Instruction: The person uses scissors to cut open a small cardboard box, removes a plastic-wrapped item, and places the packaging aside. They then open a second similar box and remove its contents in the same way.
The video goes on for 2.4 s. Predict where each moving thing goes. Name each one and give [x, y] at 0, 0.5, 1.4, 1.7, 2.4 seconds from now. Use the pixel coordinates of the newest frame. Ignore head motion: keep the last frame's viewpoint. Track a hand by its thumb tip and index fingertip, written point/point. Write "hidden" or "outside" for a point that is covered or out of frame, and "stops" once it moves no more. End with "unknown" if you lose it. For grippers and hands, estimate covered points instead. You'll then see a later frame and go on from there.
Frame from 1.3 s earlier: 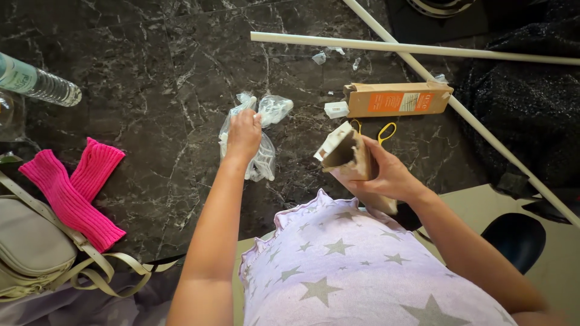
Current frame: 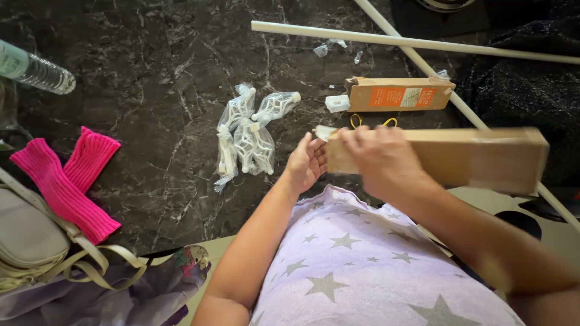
plain brown cardboard box: [435, 158] [415, 145] [408, 128] [401, 67] [331, 66]
plastic bag of small white parts: hidden [319, 150] [295, 132] [271, 143] [277, 149]
cardboard box with orange label: [400, 95] [400, 95] [400, 95] [400, 95] [402, 109]
left hand: [311, 133]/[335, 137] [309, 137]/[327, 144] [274, 136]/[279, 133] [266, 161]/[259, 141] [288, 170]/[271, 149]
right hand: [370, 171]/[347, 131] [359, 163]/[341, 126] [395, 134]/[412, 81] [377, 91]/[385, 28] [378, 118]/[379, 75]

